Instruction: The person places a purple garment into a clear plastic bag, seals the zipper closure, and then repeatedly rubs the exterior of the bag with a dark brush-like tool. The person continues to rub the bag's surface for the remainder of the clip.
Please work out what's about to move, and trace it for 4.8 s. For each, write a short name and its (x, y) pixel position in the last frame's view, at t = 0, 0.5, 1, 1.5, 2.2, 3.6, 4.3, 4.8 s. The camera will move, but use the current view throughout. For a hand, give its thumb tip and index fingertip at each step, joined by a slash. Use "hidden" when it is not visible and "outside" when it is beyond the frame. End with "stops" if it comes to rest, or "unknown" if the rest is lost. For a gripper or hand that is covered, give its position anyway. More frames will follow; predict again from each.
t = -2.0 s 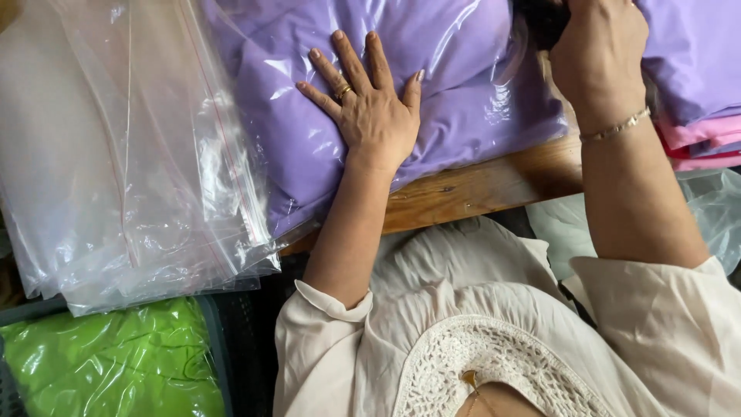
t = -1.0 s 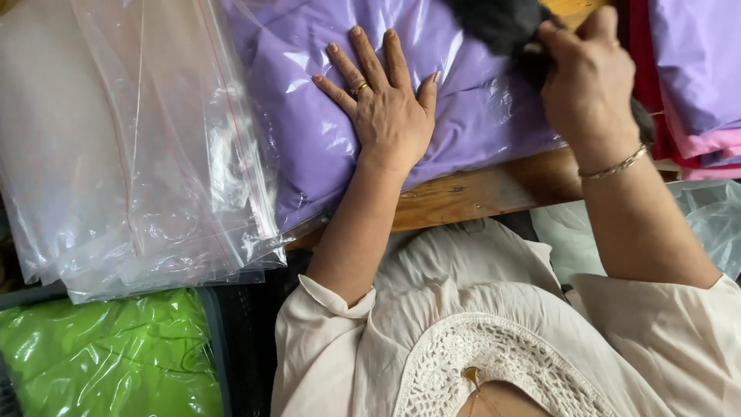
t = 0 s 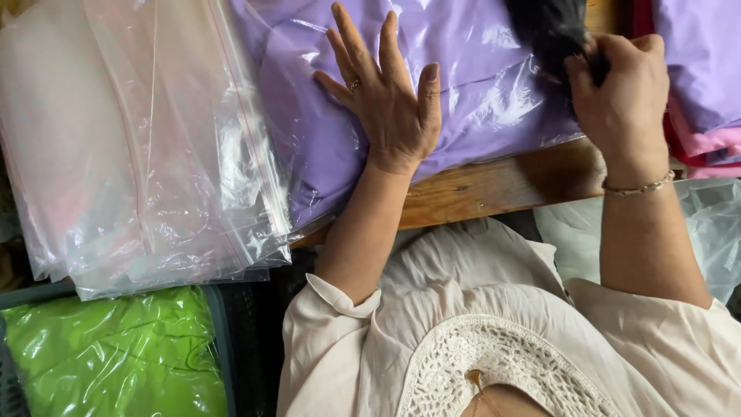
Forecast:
purple garment in clear zip bag: (415, 79) (455, 69) (471, 82) (479, 59) (466, 71) (429, 26) (508, 59) (502, 73)
dark feather brush: (567, 56) (607, 38) (537, 99) (479, 124) (510, 41) hidden hidden (514, 114)
left hand: (430, 67)/(392, 14) (465, 96)/(435, 70) (457, 90)/(390, 35) (443, 98)/(373, 31) (445, 92)/(386, 36) (368, 69)/(379, 76) (376, 117)/(348, 126) (380, 133)/(332, 76)
right hand: (569, 66)/(580, 44) (623, 43)/(648, 2) (563, 116)/(551, 87) (511, 146)/(492, 112) (532, 51)/(525, 40) unknown

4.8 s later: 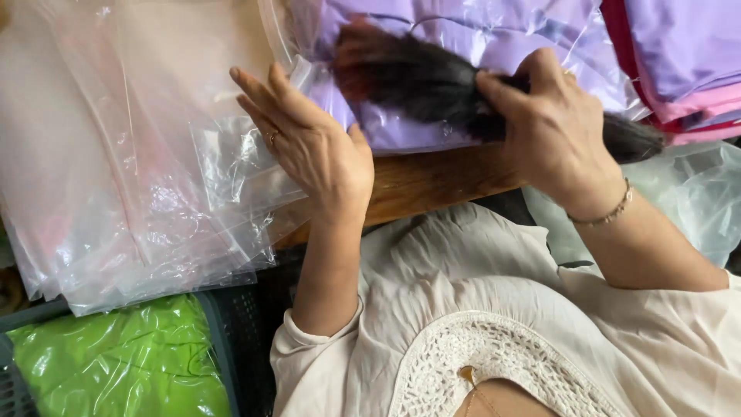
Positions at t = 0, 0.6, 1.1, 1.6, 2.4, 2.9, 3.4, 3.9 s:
purple garment in clear zip bag: (469, 52) (469, 50) (455, 48) (445, 56) (452, 52) (420, 67) (403, 80) (396, 79)
dark feather brush: (475, 93) (425, 62) (371, 60) outside (535, 55) (544, 113) (552, 171) (552, 171)
left hand: (353, 126)/(294, 72) (381, 136)/(386, 118) (389, 149)/(395, 94) (417, 111)/(384, 57) (461, 147)/(447, 94) (451, 168)/(432, 114) (415, 153)/(425, 155) (371, 134)/(393, 120)
right hand: (523, 98)/(493, 70) (453, 64)/(427, 45) (432, 55)/(400, 39) (588, 12)/outside (582, 77)/(568, 58) unknown

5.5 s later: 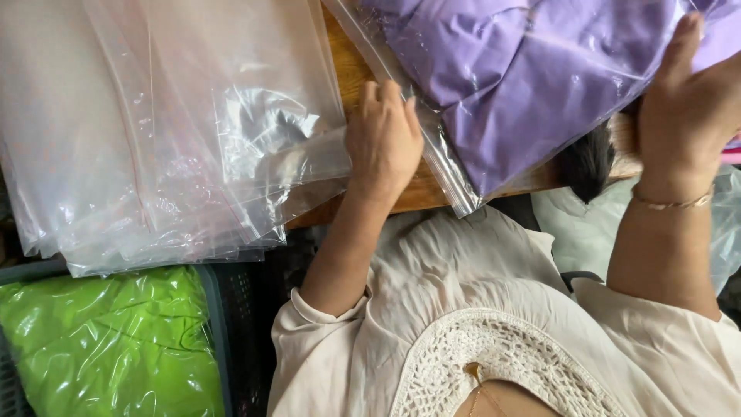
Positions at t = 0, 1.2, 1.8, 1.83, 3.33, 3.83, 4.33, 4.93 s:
purple garment in clear zip bag: (533, 64) (546, 66) (536, 78) (538, 79) (513, 73) (545, 47) (531, 84) (505, 87)
left hand: (414, 100)/(404, 99) (418, 64)/(410, 84) (341, 5)/(355, 23) (342, 5)/(352, 25) (503, 131)/(478, 59) (467, 103)/(447, 107) (526, 133)/(484, 50) (463, 119)/(415, 44)

